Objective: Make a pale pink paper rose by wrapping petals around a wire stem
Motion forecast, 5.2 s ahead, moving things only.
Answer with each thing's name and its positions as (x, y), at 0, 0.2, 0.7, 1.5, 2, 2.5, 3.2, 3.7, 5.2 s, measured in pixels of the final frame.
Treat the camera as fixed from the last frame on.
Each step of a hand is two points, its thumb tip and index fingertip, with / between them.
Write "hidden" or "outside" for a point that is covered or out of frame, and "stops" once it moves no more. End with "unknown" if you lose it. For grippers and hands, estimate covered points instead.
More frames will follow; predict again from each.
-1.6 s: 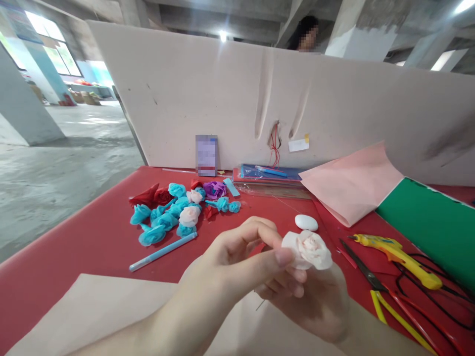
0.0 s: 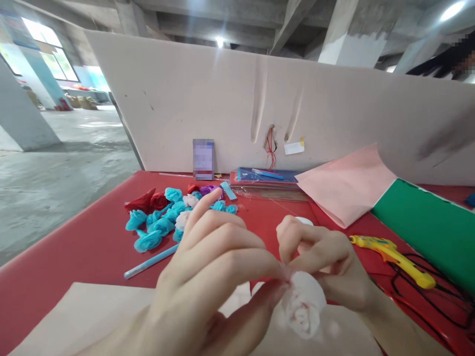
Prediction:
pale pink paper rose on wire stem: (303, 304) (309, 295) (304, 287) (296, 286) (291, 284) (291, 285) (298, 294) (290, 291) (281, 263)
left hand: (259, 269)/(284, 286) (270, 282)/(291, 307) (261, 276)/(277, 294) (266, 278)/(284, 300) (271, 271)/(280, 291) (264, 275)/(280, 295) (271, 271)/(279, 291) (272, 278)/(283, 301) (229, 273)/(255, 293)
right hand: (294, 290)/(286, 289) (305, 277)/(290, 281) (332, 258)/(293, 263) (329, 265)/(288, 264) (320, 267)/(285, 266) (317, 269)/(283, 268) (311, 263)/(290, 277) (298, 265)/(282, 277) (295, 261)/(277, 268)

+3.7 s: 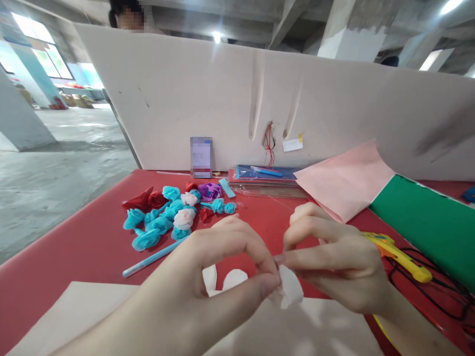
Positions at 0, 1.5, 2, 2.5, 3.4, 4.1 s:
pale pink paper rose on wire stem: (286, 287) (277, 259) (271, 254) (269, 257) (281, 276) (272, 274)
left hand: (268, 275)/(279, 297) (224, 270)/(251, 289) unknown
right hand: (295, 261)/(278, 273) (291, 257)/(273, 264) (292, 253)/(280, 267) (293, 258)/(279, 264) (288, 266)/(276, 273) (286, 257)/(270, 269)

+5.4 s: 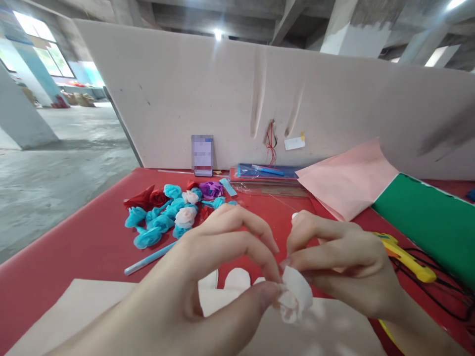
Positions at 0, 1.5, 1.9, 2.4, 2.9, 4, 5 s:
pale pink paper rose on wire stem: (292, 295) (297, 299) (295, 296) (281, 308) (295, 327) (279, 301) (276, 323)
left hand: (262, 277)/(277, 305) (279, 272)/(271, 291) (271, 264)/(273, 283) (281, 264)/(289, 298) (273, 275)/(288, 298) (282, 260)/(282, 292) (272, 300)/(278, 331)
right hand: (293, 274)/(283, 284) (299, 281)/(281, 285) (294, 280)/(280, 277) (287, 307)/(287, 292) (298, 299)/(289, 294) (287, 303)/(283, 289) (291, 318)/(274, 319)

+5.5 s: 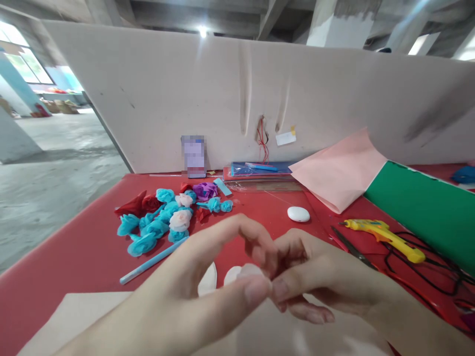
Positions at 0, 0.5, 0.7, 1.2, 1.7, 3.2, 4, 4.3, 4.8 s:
pale pink paper rose on wire stem: (254, 274) (263, 258) (265, 258) (257, 262) (258, 261) (255, 254) (263, 266) (258, 256) (266, 296)
left hand: (260, 277)/(267, 267) (234, 293)/(255, 275) (208, 289)/(234, 284) (145, 289)/(130, 292) (223, 278)/(232, 278) (253, 267)/(266, 220) (258, 262)/(266, 272) (253, 264)/(271, 260) (270, 313)/(277, 315)
right hand: (271, 298)/(270, 290) (277, 277)/(266, 281) (280, 278)/(263, 279) (267, 277)/(272, 278) (253, 301)/(271, 282) (264, 256)/(271, 262) (264, 267)/(273, 262) (259, 264)/(263, 277) (290, 313)/(273, 325)

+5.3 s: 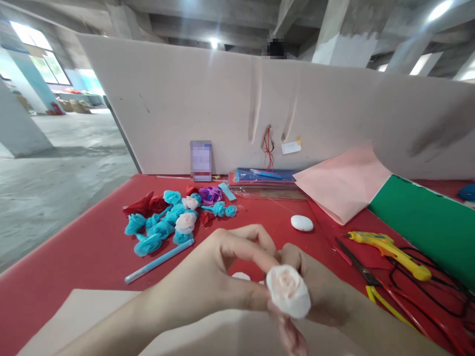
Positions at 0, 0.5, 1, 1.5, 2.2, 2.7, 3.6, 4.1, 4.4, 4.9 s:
pale pink paper rose on wire stem: (288, 291) (282, 239) (272, 236) (282, 257) (309, 310) (309, 256) (284, 248) (259, 244) (247, 258) (244, 259)
pale pink paper petal: (240, 277) (240, 277) (240, 277) (240, 277) (240, 277) (240, 277) (240, 277) (240, 277) (240, 277) (262, 284)
left hand: (286, 311)/(298, 300) (281, 254)/(294, 254) (271, 241)/(283, 255) (281, 262)/(289, 275) (287, 299)/(320, 301) (249, 248)/(258, 258) (235, 290)/(246, 298) (234, 286)/(243, 292) (233, 286)/(244, 289) (227, 286)/(238, 290)
right hand: (285, 320)/(277, 323) (277, 262)/(274, 267) (262, 264)/(268, 257) (281, 264)/(271, 287) (306, 292)/(298, 304) (309, 254)/(303, 268) (290, 250)/(287, 263) (267, 248)/(268, 261) (251, 256)/(256, 268) (245, 258)/(256, 272)

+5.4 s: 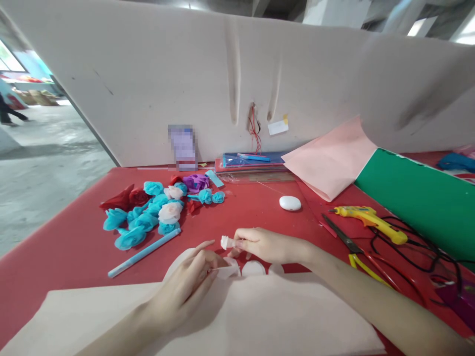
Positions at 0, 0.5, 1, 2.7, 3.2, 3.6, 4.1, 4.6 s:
pale pink paper rose on wire stem: (227, 243) (237, 221) (297, 234) hidden hidden hidden (290, 225) (276, 243)
pale pink paper petal: (228, 268) (213, 246) (237, 209) (249, 240) (246, 242) (246, 254) (259, 219) (263, 208)
left hand: (210, 268)/(217, 276) (203, 236)/(199, 245) (203, 193)/(211, 191) (262, 238)/(269, 219) (264, 250)/(265, 220) (293, 286)/(275, 218) (252, 239)/(255, 196) (249, 211)/(282, 221)
right hand: (232, 242)/(240, 254) (241, 217)/(234, 226) (267, 229)/(257, 248) unknown

